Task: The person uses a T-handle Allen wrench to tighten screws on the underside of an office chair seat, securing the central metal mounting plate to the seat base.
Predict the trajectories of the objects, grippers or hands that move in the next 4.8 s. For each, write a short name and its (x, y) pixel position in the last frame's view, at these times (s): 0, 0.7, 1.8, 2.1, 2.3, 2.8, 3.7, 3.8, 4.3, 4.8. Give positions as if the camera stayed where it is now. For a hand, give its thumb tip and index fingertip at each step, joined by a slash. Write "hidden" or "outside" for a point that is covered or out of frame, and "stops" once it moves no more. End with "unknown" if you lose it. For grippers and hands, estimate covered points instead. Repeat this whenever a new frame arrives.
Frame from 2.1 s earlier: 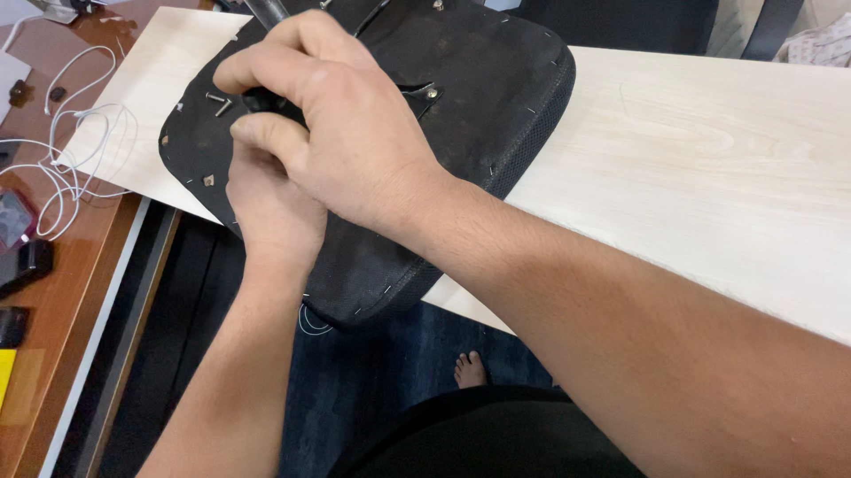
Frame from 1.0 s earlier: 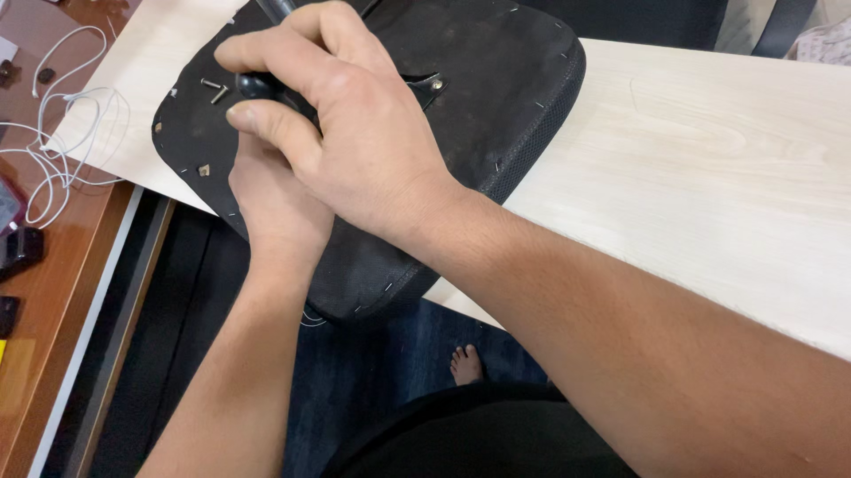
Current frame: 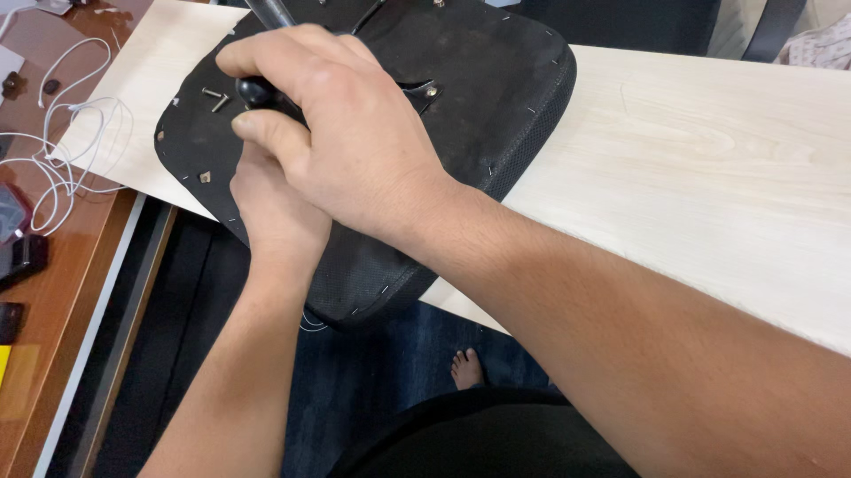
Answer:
black-handled screwdriver: (265, 96) (272, 96) (251, 89) (260, 87) (247, 95) (242, 89) (255, 93) (243, 94) (239, 95) (248, 92)
left hand: (330, 121)/(309, 127) (333, 124)/(315, 134) (317, 121)/(305, 135) (324, 128)/(303, 137) (326, 133)/(300, 144) (323, 124)/(301, 127) (323, 118)/(287, 115) (330, 110)/(283, 99) (325, 119)/(302, 119) (318, 113)/(295, 103)
right hand: (249, 117)/(230, 67) (254, 117)/(240, 71) (239, 110)/(228, 50) (243, 111)/(250, 71) (244, 108)/(228, 76) (236, 96)/(223, 76) (227, 111)/(210, 76) (224, 102)/(204, 78) (219, 120)/(205, 75) (226, 108)/(202, 67)

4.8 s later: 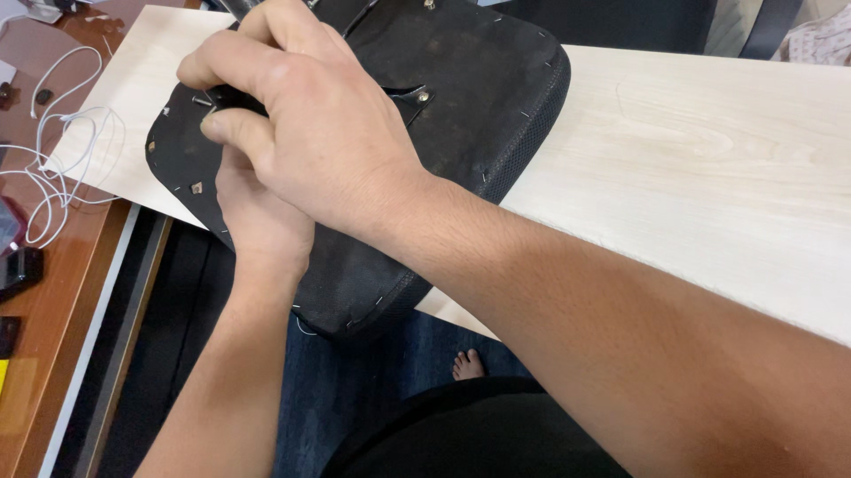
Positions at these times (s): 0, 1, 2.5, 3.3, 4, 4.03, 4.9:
black-handled screwdriver: (235, 100) (251, 92) (450, 132) (470, 139) (485, 162) (493, 170) (532, 207)
black office chair seat with metal mount: (355, 145) (355, 145) (355, 145) (337, 108) (324, 91) (324, 91) (316, 89)
left hand: (309, 119)/(286, 109) (330, 139)/(319, 137) (287, 145)/(275, 131) (252, 148)/(195, 165) (228, 111)/(185, 112) (227, 110)/(183, 110) (210, 107)/(189, 113)
right hand: (213, 116)/(189, 76) (253, 120)/(224, 52) (489, 41)/(498, 55) (532, 55)/(544, 65) (564, 73)/(554, 82) (561, 77)/(554, 84) (522, 102)/(519, 124)

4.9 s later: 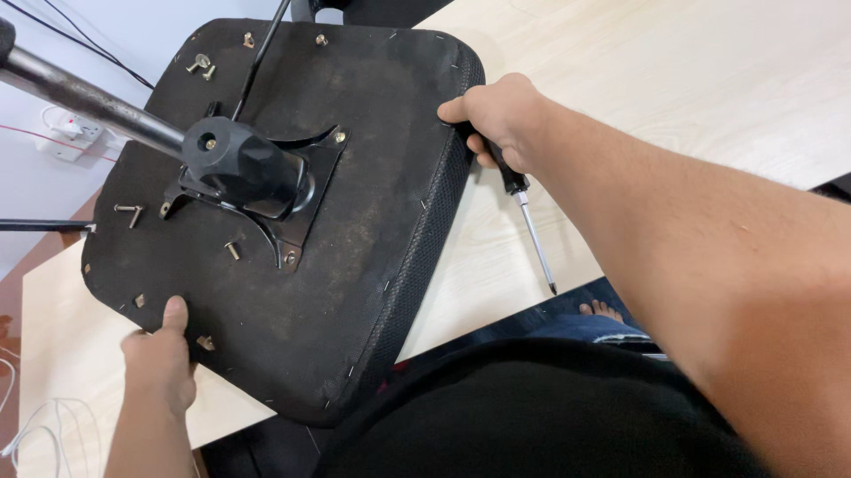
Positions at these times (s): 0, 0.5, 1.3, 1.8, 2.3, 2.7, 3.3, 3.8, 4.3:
black-handled screwdriver: (515, 183) (537, 208) (663, 152) (691, 163) (655, 183) (616, 203) (417, 50) (366, 75) (335, 81)
black office chair seat with metal mount: (273, 212) (304, 210) (404, 109) (419, 90) (425, 116) (387, 135) (398, 161) stops
left hand: (175, 301)/(157, 320) (211, 289)/(206, 306) (374, 221)/(297, 194) (384, 278)/(323, 189) (314, 288)/(271, 212) (306, 251)/(273, 201) (407, 175)/(397, 135) (433, 140)/(406, 122) (436, 137)/(409, 121)
right hand: (445, 109)/(455, 127) (476, 126)/(484, 140) (604, 49)/(650, 15) (613, 86)/(638, 64) (587, 171)/(617, 149) (504, 150)/(504, 125) (390, 45)/(392, 60) (359, 100)/(353, 44) (330, 108)/(330, 63)

